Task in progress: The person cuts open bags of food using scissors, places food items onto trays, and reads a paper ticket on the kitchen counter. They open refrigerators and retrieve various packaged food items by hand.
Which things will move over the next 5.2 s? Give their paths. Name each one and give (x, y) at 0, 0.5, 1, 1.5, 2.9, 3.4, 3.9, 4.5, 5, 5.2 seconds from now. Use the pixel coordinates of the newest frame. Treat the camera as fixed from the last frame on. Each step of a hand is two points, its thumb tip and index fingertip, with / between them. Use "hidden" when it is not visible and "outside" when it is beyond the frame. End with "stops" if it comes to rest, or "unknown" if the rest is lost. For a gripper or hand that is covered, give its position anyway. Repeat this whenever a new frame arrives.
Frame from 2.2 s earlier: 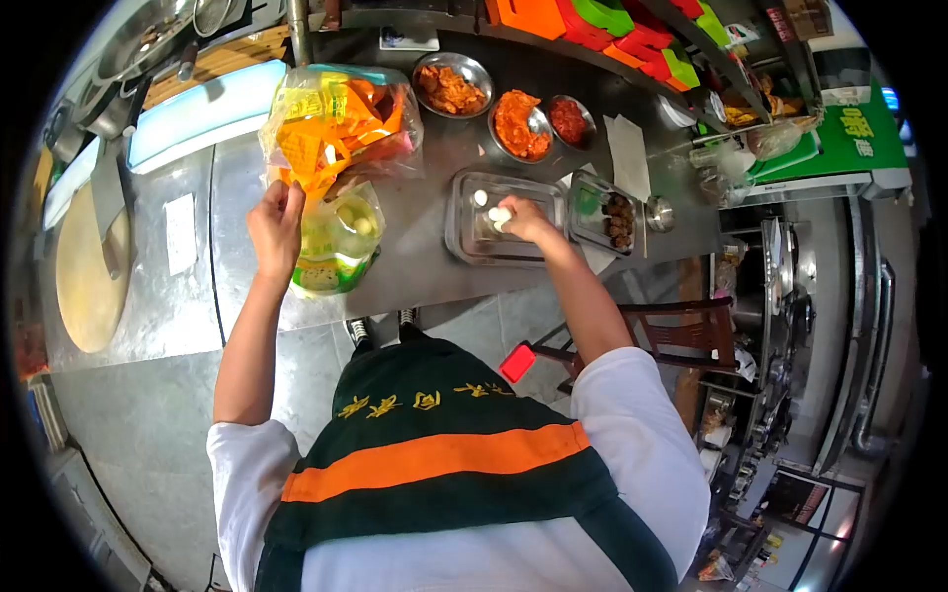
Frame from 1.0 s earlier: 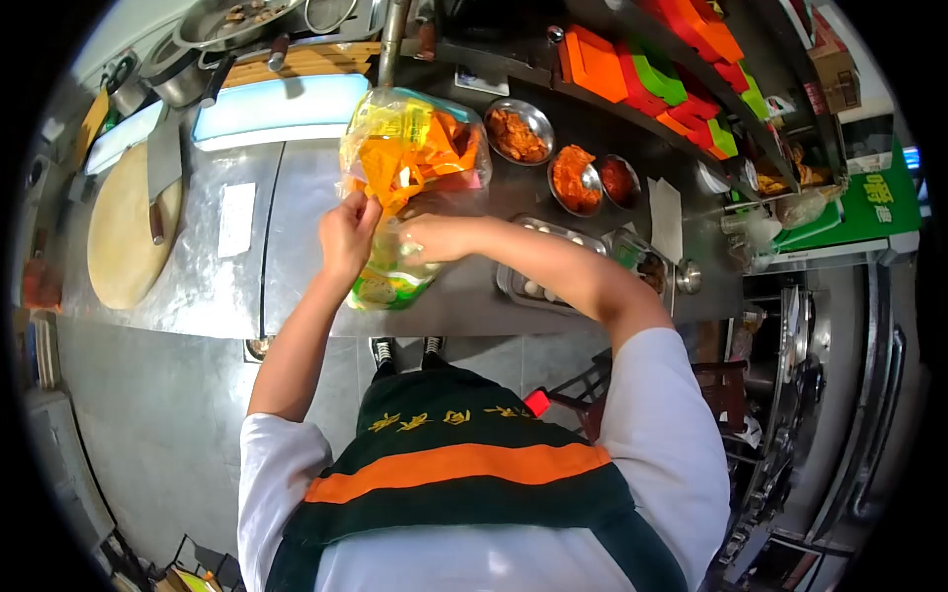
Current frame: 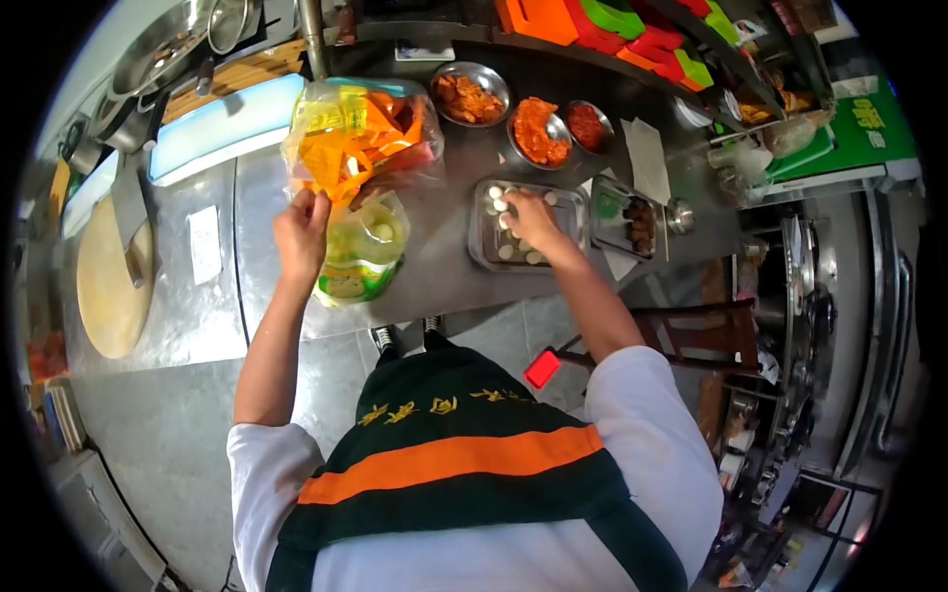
green and yellow bag of quail eggs: (360, 252) (349, 274) (343, 267) (351, 266) (354, 265) (354, 263) (361, 251) (356, 267) stops
handful of peeled quail eggs: hidden hidden hidden hidden hidden (373, 229) (514, 220) hidden hidden hidden
left hand: (322, 193)/(317, 213) (326, 209)/(321, 224) (308, 204)/(306, 222) (321, 200)/(317, 217) (313, 209)/(306, 234) (309, 199)/(305, 220) (318, 194)/(311, 218) (318, 213)/(313, 235) (305, 212)/(300, 240) (302, 204)/(296, 232)
right hand: (503, 211)/(500, 197) (375, 255)/(380, 247) (379, 259)/(375, 253) (380, 250)/(364, 241) (377, 273)/(369, 263) (386, 246)/(362, 248) (514, 230)/(501, 217) (382, 256)/(374, 254) (369, 277)/(357, 265) (362, 264)/(352, 254)

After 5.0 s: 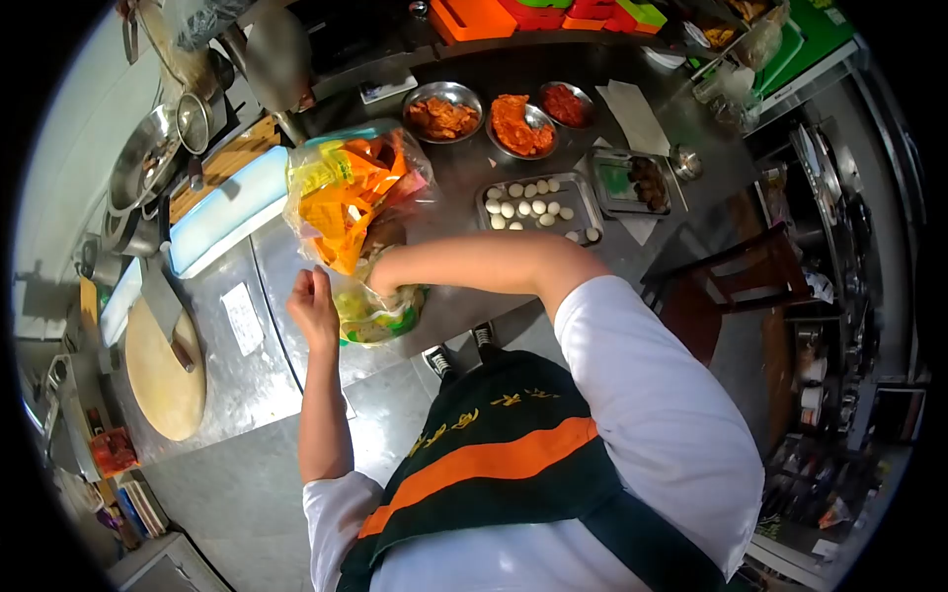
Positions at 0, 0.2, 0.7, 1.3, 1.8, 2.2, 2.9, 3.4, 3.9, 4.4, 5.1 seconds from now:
green and yellow bag of quail eggs: (375, 306) (376, 305) (380, 300) (383, 288) (387, 303) (383, 302) (379, 296) (381, 293) (384, 281) (384, 298) (382, 301)
handful of peeled quail eggs: hidden hidden (389, 266) (536, 202) hidden hidden hidden hidden hidden hidden hidden
handful of peeled quail eggs: hidden hidden hidden hidden hidden hidden hidden (396, 237) (550, 216) hidden hidden
left hand: (316, 266)/(319, 292) (312, 260)/(314, 286) (318, 251)/(320, 276) (325, 249)/(326, 274) (331, 264)/(332, 288) (329, 255)/(331, 276) (320, 238)/(322, 261) (327, 231)/(332, 249) (326, 237)/(331, 256) (329, 243)/(332, 263) (317, 248)/(319, 274)
right hand: (395, 309)/(384, 301) (385, 298)/(375, 292) (397, 273)/(383, 280) (535, 213)/(519, 200) (388, 294)/(380, 295) (398, 301)/(387, 296) (384, 276)/(377, 282) (380, 239)/(377, 234) (537, 206)/(540, 204) (393, 274)/(386, 273) (389, 289)/(373, 288)

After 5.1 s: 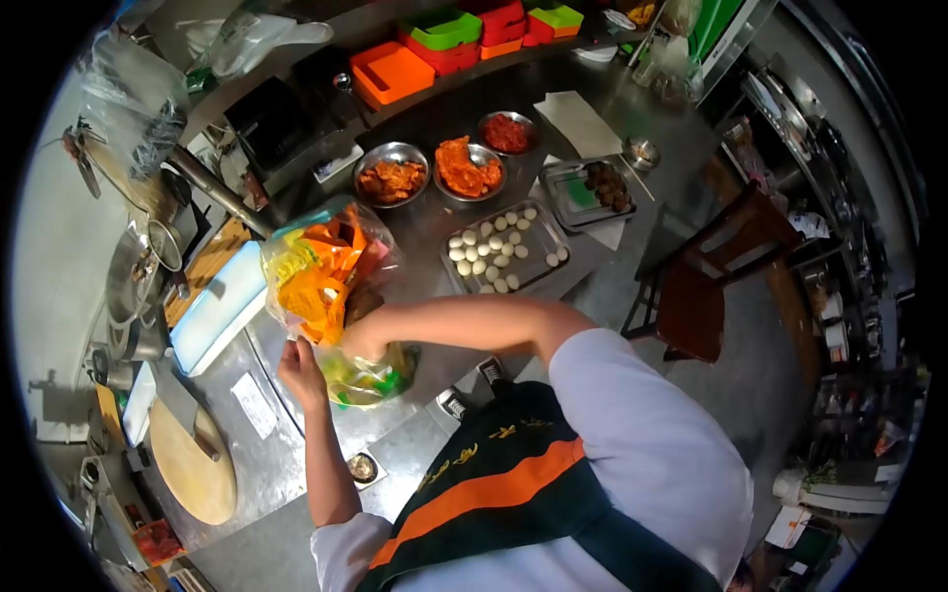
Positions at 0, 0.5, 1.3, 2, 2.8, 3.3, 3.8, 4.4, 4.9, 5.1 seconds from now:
green and yellow bag of quail eggs: (367, 371) (367, 358) (360, 365) (370, 499) outside (499, 561) (478, 585) outside (418, 530) (408, 490)
single peeled quail egg: hidden hidden hidden (441, 520) (441, 520) (433, 530) (423, 543) (522, 378) hidden hidden
left hand: (299, 336)/(306, 358) (305, 323)/(313, 339) (303, 334)/(309, 341) (330, 465)/(350, 470) outside (518, 571)/(522, 565) outside outside outside (330, 559)/(337, 550)
right hand: (375, 357)/(361, 358) (394, 276)/(389, 271) (550, 266)/(556, 269) (385, 383)/(363, 368) (428, 557)/(429, 554) (444, 520)/(443, 525) (427, 547)/(427, 546) (514, 386)/(516, 380) (543, 240)/(546, 228) (556, 241)/(561, 235)

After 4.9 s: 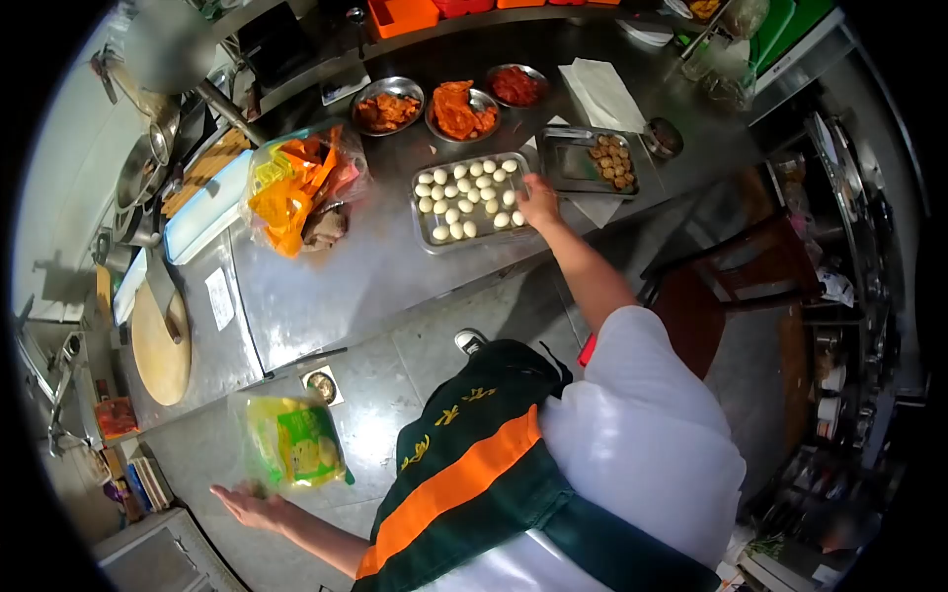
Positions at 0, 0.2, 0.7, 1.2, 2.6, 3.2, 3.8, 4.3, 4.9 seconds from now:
green and yellow bag of quail eggs: (295, 441) (291, 397) (282, 367) (283, 357) (426, 195) (284, 455) outside outside outside
rectangular steel tray: (472, 200) (477, 202) (490, 205) (502, 211) (690, 157) hidden hidden hidden hidden
left hand: (212, 487)/(221, 481) (200, 432)/(212, 429) (193, 370)/(204, 370) (191, 347)/(201, 343) (281, 185)/(306, 198) (200, 467)/(233, 480) outside outside outside
right hand: (518, 195)/(524, 183) (535, 201)/(543, 196) (544, 218)/(552, 220) (559, 242)/(562, 237) (702, 192)/(698, 194) (519, 237)/(521, 238) (302, 400)/(306, 397) outside/(237, 590) (178, 494)/(179, 491)

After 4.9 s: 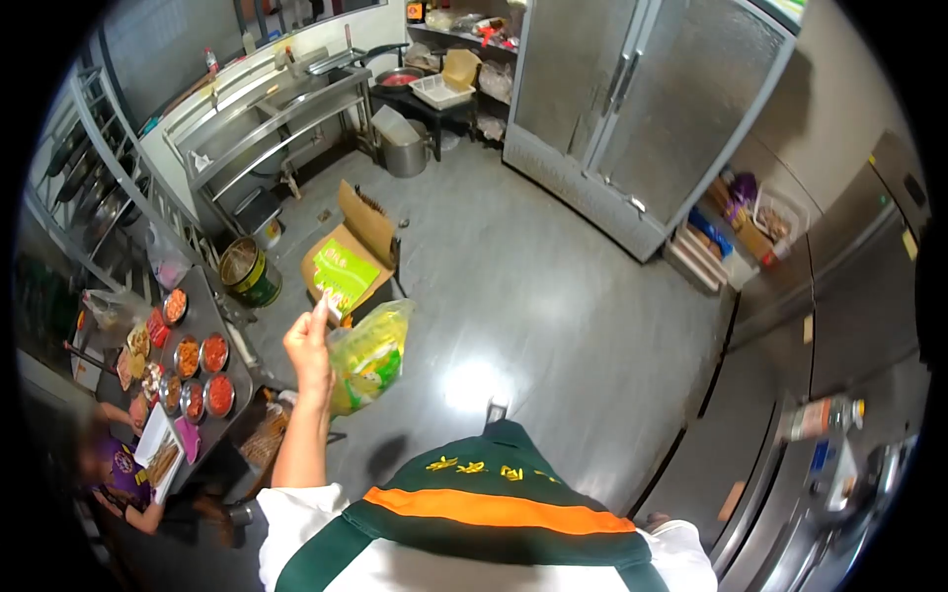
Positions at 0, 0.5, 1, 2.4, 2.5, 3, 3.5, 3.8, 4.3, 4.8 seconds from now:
green and yellow bag of quail eggs: (369, 357) (448, 133) (451, 79) (363, 96) (363, 95) (360, 90) (361, 103) (361, 118) (375, 78) (420, 73)
left glass refrigerator door: (570, 74) (570, 74) (570, 74) (570, 74) (570, 74) (570, 74) (570, 74) (570, 74) (570, 74) (568, 51)
left hand: (323, 303)/(320, 333) (426, 104)/(418, 120) (440, 57)/(432, 65) (360, 90)/(360, 85) (359, 88)/(359, 82) (355, 84)/(355, 80) (350, 99)/(351, 98) (347, 115)/(346, 116) (365, 75)/(363, 77) (407, 61)/(405, 66)
right hand: (639, 506)/(637, 507) (494, 152)/(493, 138) (467, 79)/(465, 80) (388, 126)/(385, 129) (391, 129)/(392, 131) (404, 115)/(404, 115) (397, 109)/(397, 109) (392, 113)/(393, 114) (524, 84)/(529, 83) (613, 68)/(615, 69)

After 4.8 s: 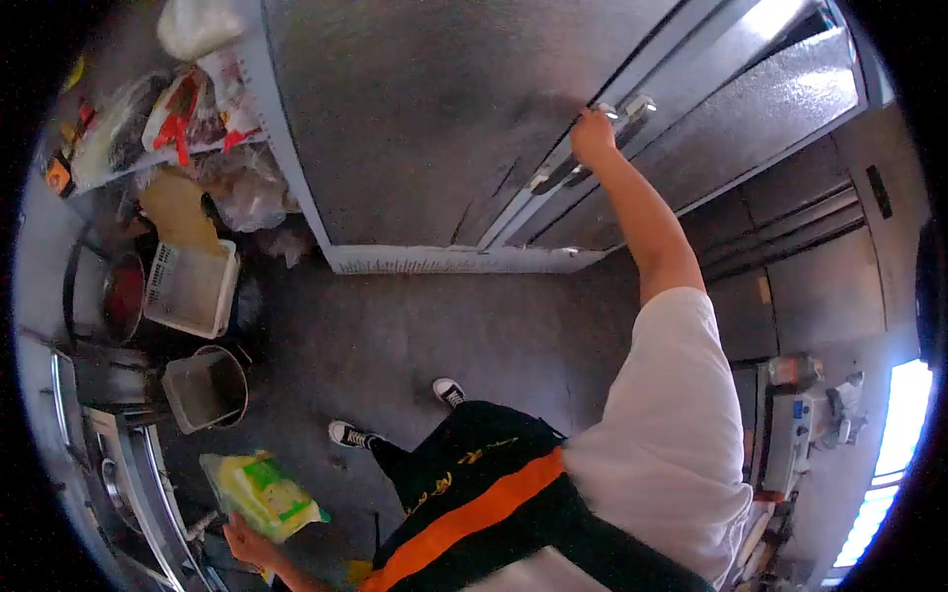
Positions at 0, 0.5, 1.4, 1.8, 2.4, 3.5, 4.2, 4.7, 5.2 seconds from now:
green and yellow bag of quail eggs: (264, 494) (412, 451) (407, 567) (404, 502) (350, 212) (346, 114) (341, 147) (341, 126) (350, 139)
left glass refrigerator door: (444, 111) (417, 67) (188, 285) stops
clear plastic bag of produce: hidden hidden (382, 155) (382, 155) (368, 144) (393, 105) stops
left hand: (232, 518)/(239, 520) (363, 473)/(371, 507) (377, 579)/outside (374, 514)/(385, 540) (341, 230)/(343, 254) (328, 116)/(334, 131) (340, 120)/(338, 136) (353, 125)/(349, 134) (376, 138)/(371, 146)
right hand: (577, 137)/(579, 132) (562, 239)/(561, 229) (427, 396)/(418, 394) (480, 275)/(469, 270) (344, 167)/(329, 162) (391, 180)/(389, 182) (373, 151)/(362, 158) (378, 129)/(387, 125) (409, 116)/(402, 122)

